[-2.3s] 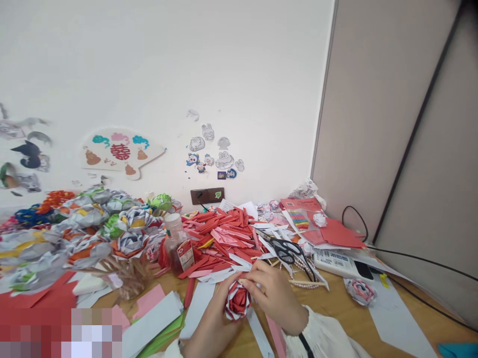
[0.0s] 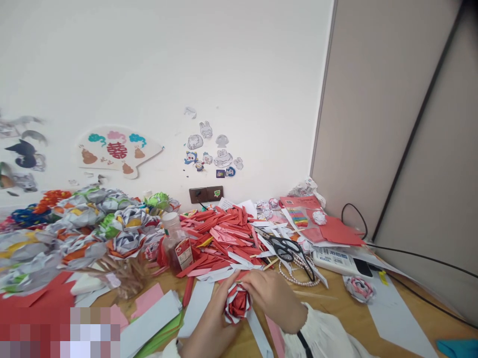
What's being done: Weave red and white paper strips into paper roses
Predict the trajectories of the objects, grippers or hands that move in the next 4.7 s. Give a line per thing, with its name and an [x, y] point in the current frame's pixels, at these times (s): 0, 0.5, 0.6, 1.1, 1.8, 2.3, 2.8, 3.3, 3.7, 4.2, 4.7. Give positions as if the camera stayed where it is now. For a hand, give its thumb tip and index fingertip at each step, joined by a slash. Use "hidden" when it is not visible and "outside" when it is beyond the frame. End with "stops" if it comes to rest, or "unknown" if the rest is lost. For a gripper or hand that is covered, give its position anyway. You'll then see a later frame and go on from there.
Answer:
thin wooden stick: [297, 293] [298, 294] [298, 293] [293, 285] [294, 284] [295, 284] [293, 284] [296, 282] [295, 284] [295, 283] [293, 280]
left hand: [234, 315]/[240, 272] [234, 318]/[241, 274] [233, 317]/[240, 275] [232, 314]/[239, 272] [234, 315]/[239, 272] [233, 316]/[241, 273] [230, 311]/[237, 270] [224, 317]/[238, 270] stops

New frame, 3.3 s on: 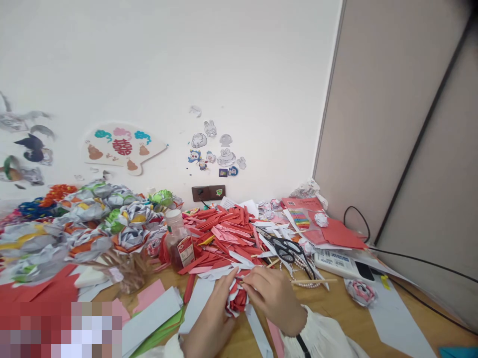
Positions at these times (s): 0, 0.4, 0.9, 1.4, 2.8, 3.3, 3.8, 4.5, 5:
left hand: [225, 314]/[239, 269] [226, 313]/[240, 269] [227, 313]/[240, 269] [227, 314]/[240, 270] [226, 311]/[238, 267] [223, 314]/[239, 270] [225, 313]/[239, 270] [233, 310]/[239, 279] [232, 311]/[240, 279]

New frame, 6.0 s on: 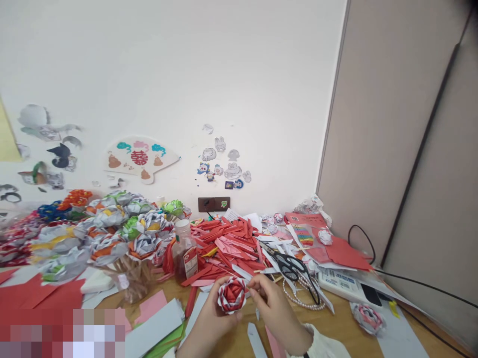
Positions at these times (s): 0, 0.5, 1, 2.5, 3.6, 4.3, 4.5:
red and white paper rose: [232, 295] [230, 291] [228, 293] [236, 306] stops
thin wooden stick: [277, 280] [273, 282] [296, 308] [275, 280] [304, 315] stops
left hand: [241, 311]/[233, 279] [239, 301]/[226, 277] [239, 302]/[226, 273] [240, 313]/[236, 284] [243, 311]/[237, 282] [236, 314]/[235, 286] [236, 313]/[236, 284]
right hand: [253, 289]/[249, 289] [248, 298]/[242, 297] [253, 298]/[248, 302] [247, 293]/[243, 300] [249, 289]/[248, 287] [250, 288]/[249, 296] [252, 289]/[245, 295]

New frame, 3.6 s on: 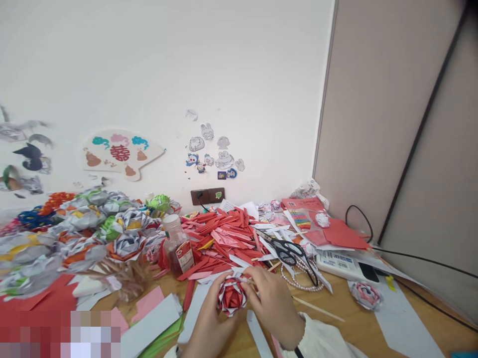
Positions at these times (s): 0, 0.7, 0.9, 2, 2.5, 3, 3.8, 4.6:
left hand: [239, 302]/[233, 274] [234, 305]/[231, 277] [233, 304]/[232, 276] [229, 300]/[229, 274] stops
right hand: [245, 280]/[244, 278] [246, 279]/[246, 286] [248, 280]/[241, 287] [248, 286]/[243, 288] [247, 285]/[240, 289] [246, 285]/[238, 287] stops

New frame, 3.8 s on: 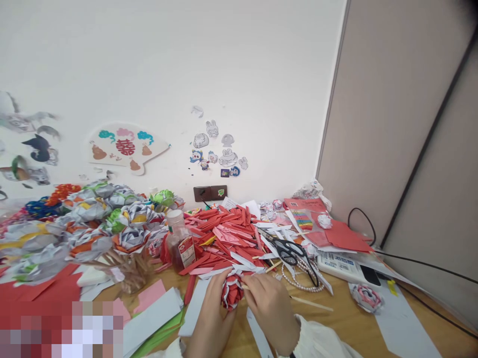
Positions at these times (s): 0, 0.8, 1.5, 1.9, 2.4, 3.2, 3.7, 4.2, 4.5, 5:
thin wooden stick: [297, 299] [297, 299] [296, 300] [297, 302] [297, 301] [298, 301] [296, 299] [298, 298] [300, 296] [298, 288]
left hand: [228, 297]/[232, 270] [227, 296]/[231, 271] [226, 304]/[234, 272] [226, 299]/[231, 271] [227, 301]/[231, 272] [227, 301]/[231, 272] [227, 303]/[233, 272] [237, 299]/[233, 271] [238, 300]/[229, 273] [238, 306]/[243, 278]

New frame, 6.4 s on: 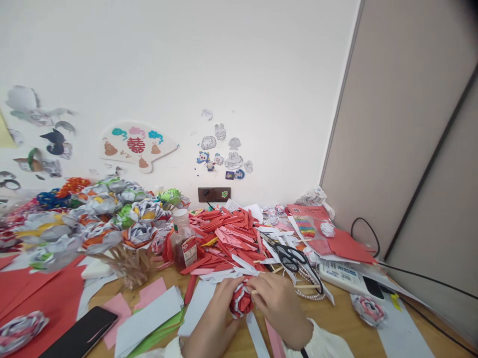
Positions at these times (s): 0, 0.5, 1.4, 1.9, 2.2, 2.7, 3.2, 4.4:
left hand: [237, 313]/[249, 281] [237, 312]/[248, 280] [242, 313]/[244, 275] [242, 312]/[238, 272] [240, 316]/[241, 276] [241, 316]/[247, 278] [240, 317]/[249, 277] [243, 317]/[252, 277]
right hand: [253, 284]/[249, 290] [255, 284]/[248, 286] [259, 278]/[250, 277] [259, 293]/[250, 297] [258, 283]/[251, 287] [251, 292]/[245, 296] [249, 292]/[245, 293] [251, 289]/[248, 295]

